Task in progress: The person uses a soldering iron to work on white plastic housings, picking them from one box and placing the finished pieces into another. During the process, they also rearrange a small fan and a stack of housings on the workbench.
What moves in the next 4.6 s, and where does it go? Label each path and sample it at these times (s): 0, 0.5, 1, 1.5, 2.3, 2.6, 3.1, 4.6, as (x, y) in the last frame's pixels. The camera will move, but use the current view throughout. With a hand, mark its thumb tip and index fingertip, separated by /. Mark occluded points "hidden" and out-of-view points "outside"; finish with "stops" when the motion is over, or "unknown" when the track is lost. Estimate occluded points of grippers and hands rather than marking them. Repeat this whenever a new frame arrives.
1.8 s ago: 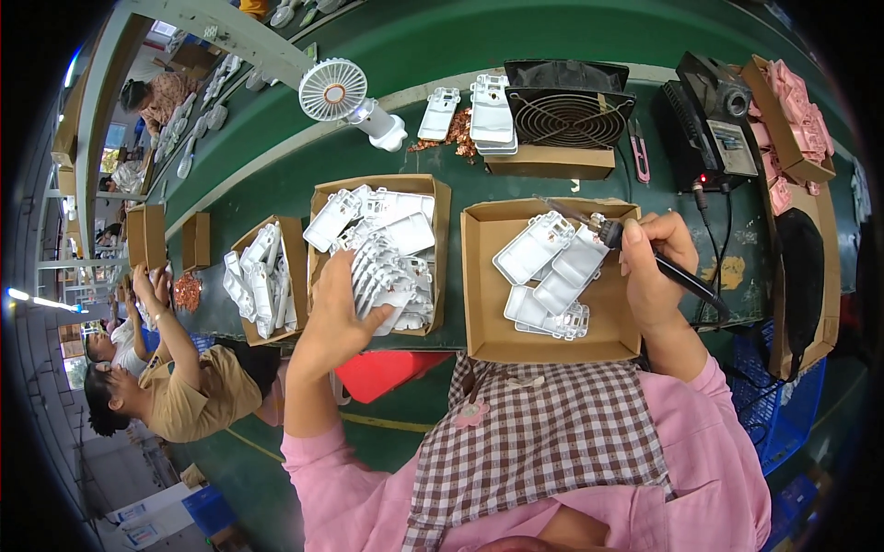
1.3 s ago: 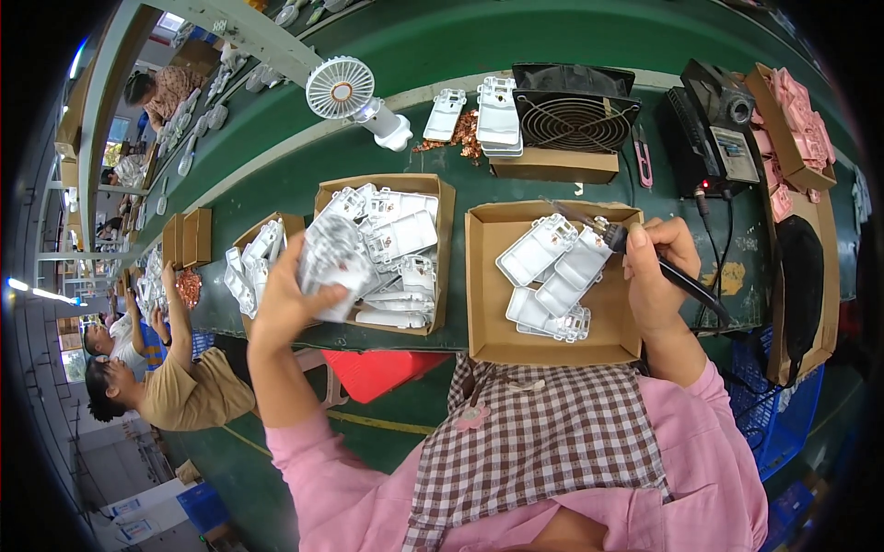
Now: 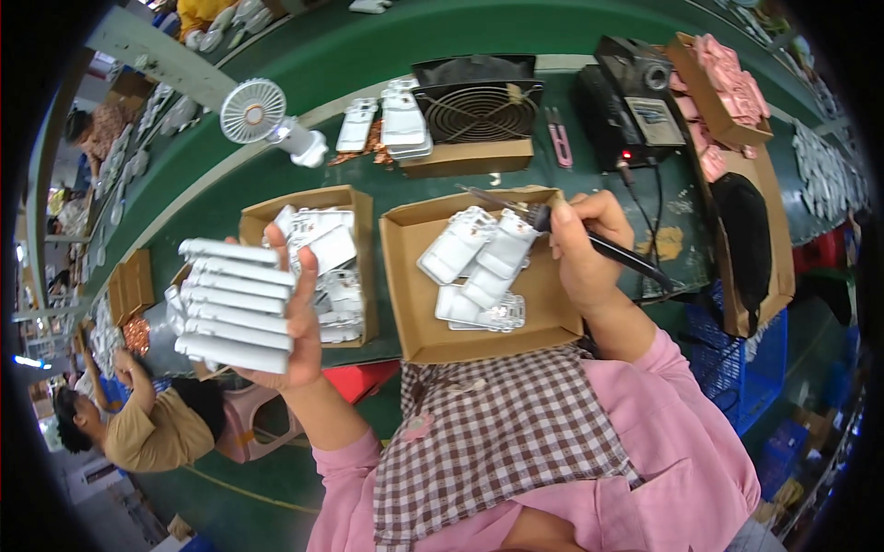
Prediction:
black soldering iron: (573, 232) (585, 262) (563, 254) (563, 251) (562, 247) (560, 245) (557, 244) (554, 256)
stack of white plastic housings: (238, 305) (407, 209) (407, 198) (408, 196) stops
left hand: (232, 347)/(233, 238) (449, 233)/(383, 187) (452, 220)/(378, 182) (454, 218)/(378, 181) (455, 220)/(379, 182) (457, 220)/(380, 182) (458, 222)/(381, 183) (431, 216)/(390, 184)
right hand: (557, 210)/(571, 223) (574, 239)/(586, 241) (545, 232)/(557, 240) unknown

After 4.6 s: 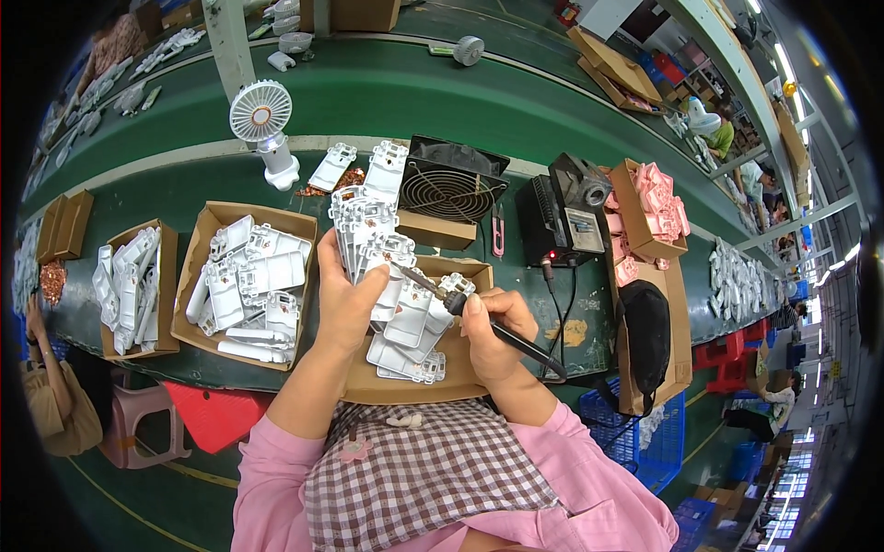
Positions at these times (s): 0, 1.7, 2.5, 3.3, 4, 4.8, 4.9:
black soldering iron: (481, 322) (489, 321) (481, 325) (485, 322) (478, 317) (499, 326) (498, 327)
left hand: (381, 267)/(349, 229) (387, 271)/(352, 230) (385, 269)/(354, 232) (385, 269)/(352, 231) (385, 269)/(353, 232) (389, 264)/(375, 238) (389, 264)/(373, 238)
right hand: (465, 302)/(476, 311) (477, 303)/(483, 312) (470, 303)/(479, 315) (472, 300)/(480, 313) (465, 298)/(474, 311) (490, 314)/(499, 317) (487, 313)/(497, 316)

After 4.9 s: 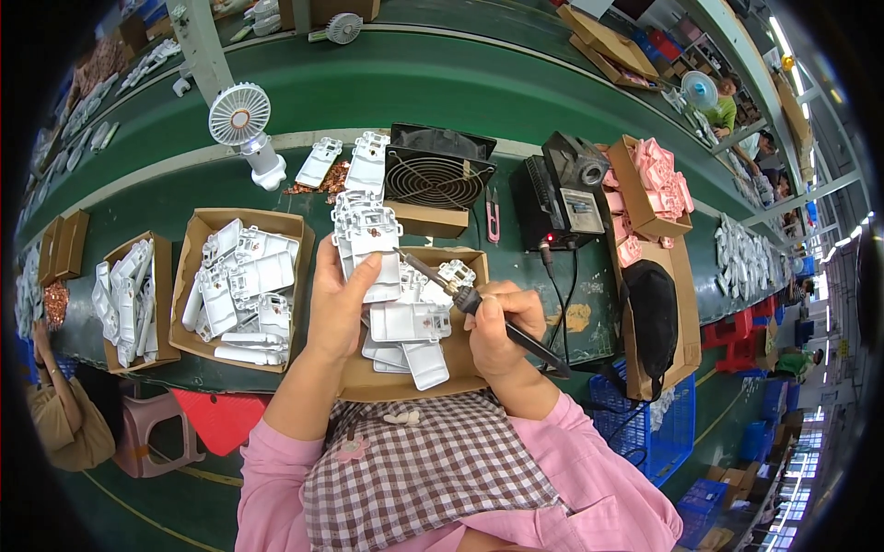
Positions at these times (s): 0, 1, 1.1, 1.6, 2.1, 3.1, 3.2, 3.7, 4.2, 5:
black soldering iron: (492, 317) (480, 305) (479, 303) (483, 304) (481, 303) (504, 317) (504, 316) (480, 312) (471, 310) (472, 308)
left hand: (377, 258)/(361, 232) (383, 265)/(357, 236) (383, 265)/(357, 236) (384, 268)/(359, 239) (386, 269)/(361, 238) (382, 264)/(370, 238) (380, 266)/(366, 239) (375, 268)/(370, 246) stops

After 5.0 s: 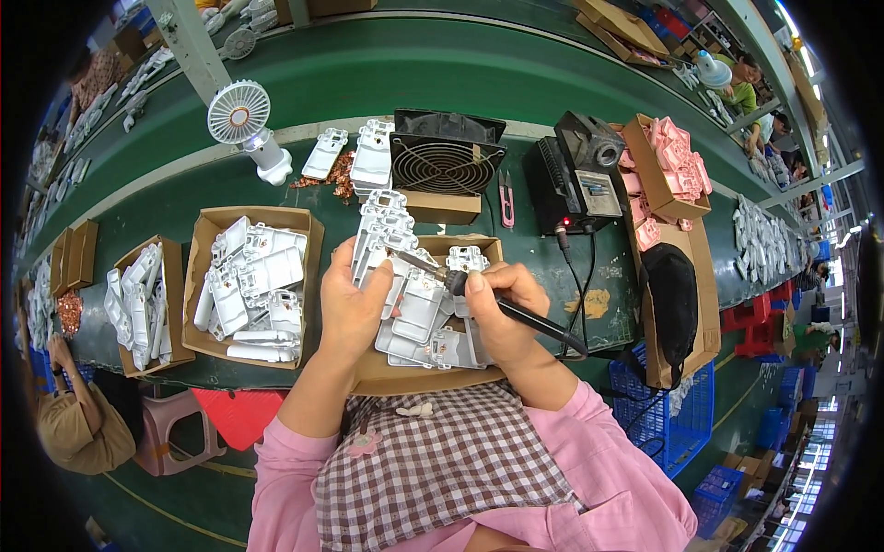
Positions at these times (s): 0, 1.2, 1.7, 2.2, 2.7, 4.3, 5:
stack of white plastic housings: (383, 237) (378, 234) (380, 236) (381, 237) (379, 243) hidden (371, 264)
left hand: (390, 263)/(382, 241) (385, 252)/(382, 239) (386, 255)/(383, 242) (386, 257)/(383, 245) (386, 264)/(381, 249) (330, 230)/(317, 220) (370, 255)/(374, 252)

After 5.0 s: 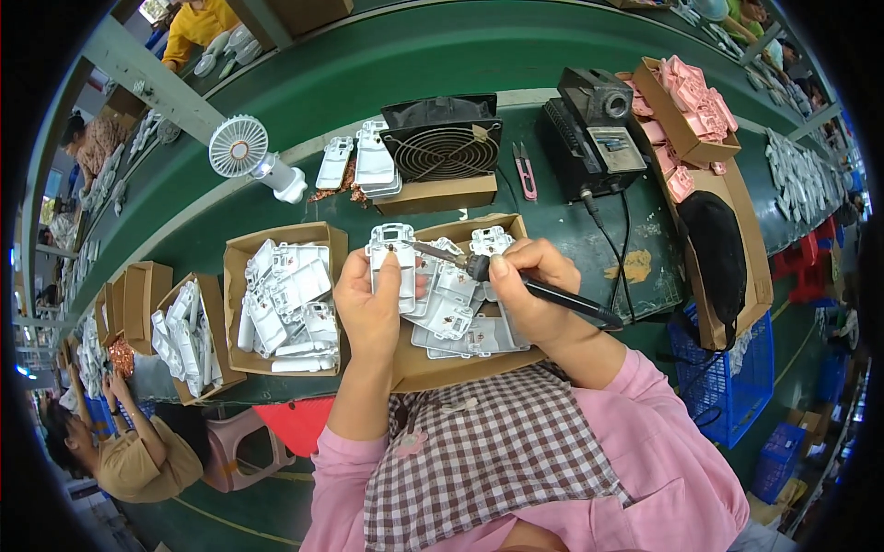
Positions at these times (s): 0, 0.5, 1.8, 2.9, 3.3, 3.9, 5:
black soldering iron: (514, 280) (503, 283) (504, 281) (514, 271) (515, 268) (533, 267) (532, 260)
left hand: (390, 254)/(394, 250) (395, 251)/(400, 250) (403, 257)/(406, 254) (306, 304)/(278, 292) (310, 337)/(274, 314) (267, 357)/(249, 333) (263, 338)/(251, 329)
right hand: (492, 266)/(506, 272) (478, 269)/(490, 273) (481, 267)/(491, 270) (484, 254)/(490, 257) (484, 253)/(492, 254) (511, 247)/(522, 252) (519, 241)/(529, 249)

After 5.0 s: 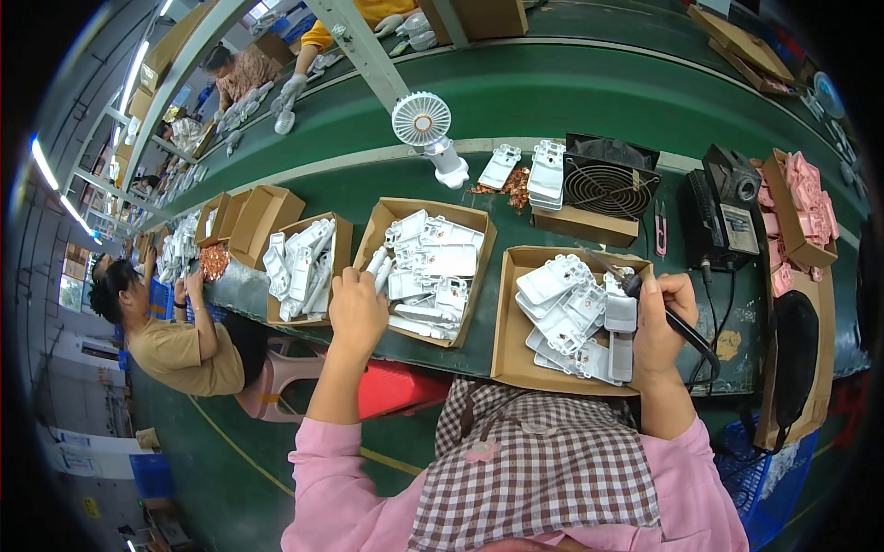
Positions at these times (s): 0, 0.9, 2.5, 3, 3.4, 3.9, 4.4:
stack of white plastic housings: (377, 269) (397, 288) (422, 303) (422, 306) (427, 305) (427, 299) (410, 287)
left hand: (378, 295)/(371, 282) (389, 313)/(385, 303) (412, 317)/(418, 286) (399, 317)/(420, 286) (401, 323)/(425, 285) (410, 312)/(430, 276) (404, 308)/(406, 265)

